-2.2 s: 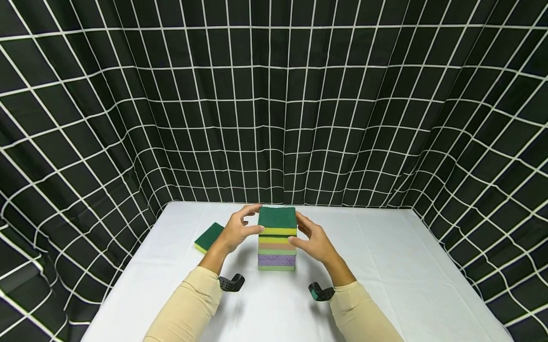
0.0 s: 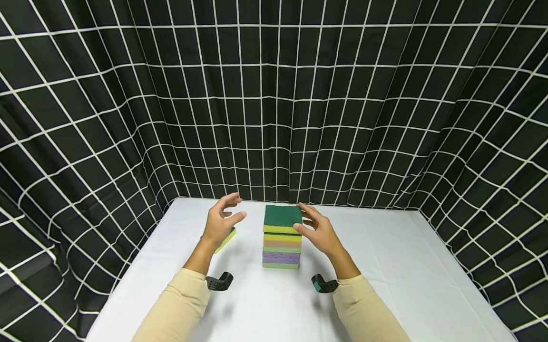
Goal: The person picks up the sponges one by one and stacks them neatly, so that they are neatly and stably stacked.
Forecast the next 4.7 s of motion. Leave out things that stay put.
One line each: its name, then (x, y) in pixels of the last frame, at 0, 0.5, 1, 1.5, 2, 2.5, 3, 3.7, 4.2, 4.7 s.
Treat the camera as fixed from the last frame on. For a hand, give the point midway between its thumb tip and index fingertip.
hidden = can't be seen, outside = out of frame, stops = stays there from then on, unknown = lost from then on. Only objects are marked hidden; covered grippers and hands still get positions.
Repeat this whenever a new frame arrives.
green and yellow sponge: (225, 238) (225, 238) (225, 238) (225, 238) (225, 238) (215, 231) (215, 230) (211, 227) (207, 210) (213, 194)
left hand: (246, 204) (217, 193) (199, 201) (200, 217) (204, 231) (211, 236) (214, 241) (209, 234) (204, 219) (208, 202)

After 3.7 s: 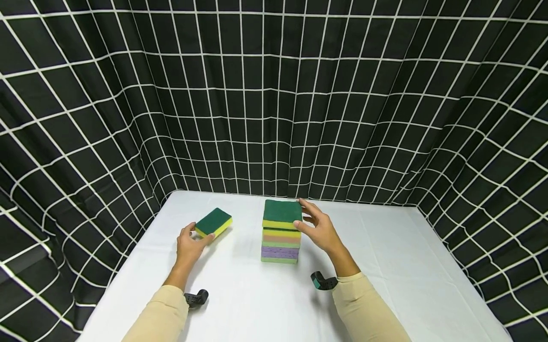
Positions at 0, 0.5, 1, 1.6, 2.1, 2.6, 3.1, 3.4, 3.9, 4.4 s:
green and yellow sponge: (213, 224) (209, 208) (217, 192) (235, 184) (254, 183) (268, 189) (281, 199) (286, 201) (287, 205) (287, 205)
left hand: (208, 229) (202, 214) (207, 197) (221, 187) (239, 183) (255, 187) (268, 195) (273, 197) stops

